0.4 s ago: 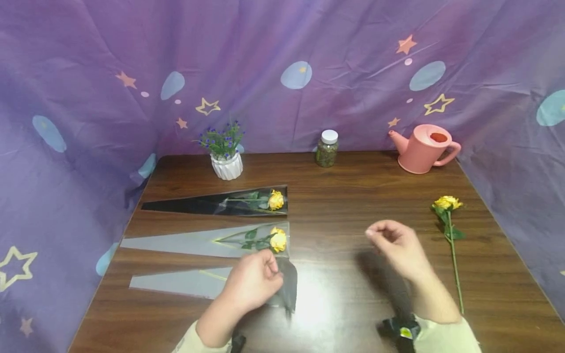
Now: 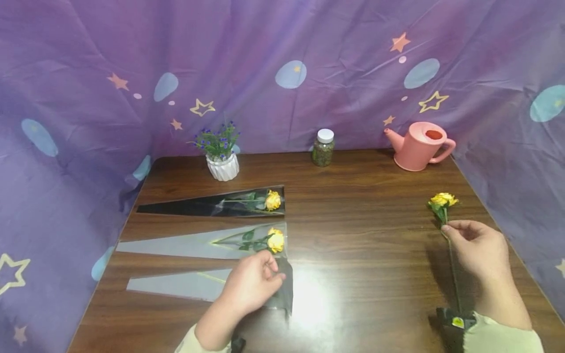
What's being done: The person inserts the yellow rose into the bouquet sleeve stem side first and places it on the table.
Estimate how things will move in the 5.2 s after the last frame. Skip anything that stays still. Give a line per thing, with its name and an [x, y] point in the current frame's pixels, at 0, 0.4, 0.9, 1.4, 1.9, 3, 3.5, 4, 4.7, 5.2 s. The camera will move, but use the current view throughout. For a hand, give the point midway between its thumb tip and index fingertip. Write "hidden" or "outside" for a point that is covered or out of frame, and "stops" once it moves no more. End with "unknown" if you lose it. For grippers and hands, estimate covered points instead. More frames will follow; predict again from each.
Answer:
long-stemmed yellow rose: [445, 222] [446, 226] [441, 225] [433, 211] [423, 193] [356, 214] [366, 211] [330, 231] [330, 236] [330, 238]
left hand: [288, 272] [288, 271] [287, 271] [286, 271] [285, 268] [288, 265] [288, 265] [289, 261] stops
right hand: [449, 225] [455, 236] [450, 240] unknown

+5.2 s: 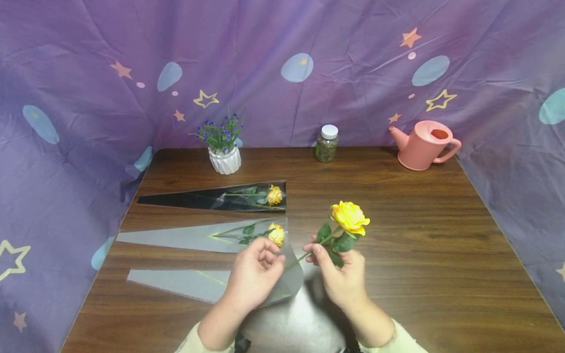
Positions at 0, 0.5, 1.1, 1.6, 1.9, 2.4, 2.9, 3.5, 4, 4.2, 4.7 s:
long-stemmed yellow rose: [334, 236] [327, 240] [317, 246] [320, 237] [326, 236] [319, 240] [314, 242] [314, 242] [310, 241] [306, 240] [295, 245]
translucent gray bouquet sleeve: [214, 285] [214, 293] [209, 296] [210, 292] [210, 291] [211, 284] [212, 287] [212, 289] [210, 282] stops
right hand: [322, 242] [319, 241] [343, 239] [340, 234] [341, 229] [323, 256] [312, 259] [313, 238] [331, 225] [340, 226] [326, 234]

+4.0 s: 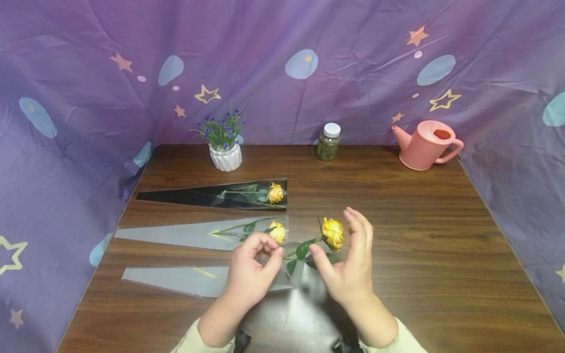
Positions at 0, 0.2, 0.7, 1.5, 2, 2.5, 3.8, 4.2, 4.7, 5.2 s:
long-stemmed yellow rose: [313, 241] [309, 240] [298, 245] [302, 242] [298, 249] [292, 253] [285, 257] [284, 257] [283, 267] [284, 269]
translucent gray bouquet sleeve: [212, 281] [211, 281] [212, 279] [211, 282] [212, 280] [214, 277] [213, 266] [212, 266] [209, 266] [206, 269]
left hand: [288, 248] [285, 246] [288, 247] [292, 249] [291, 244] [290, 241] [286, 238] [287, 239] [290, 252] [289, 261]
right hand: [335, 225] [343, 226] [329, 234] [330, 231] [320, 241] [310, 251] [303, 262] [305, 257] [304, 259] [305, 262]

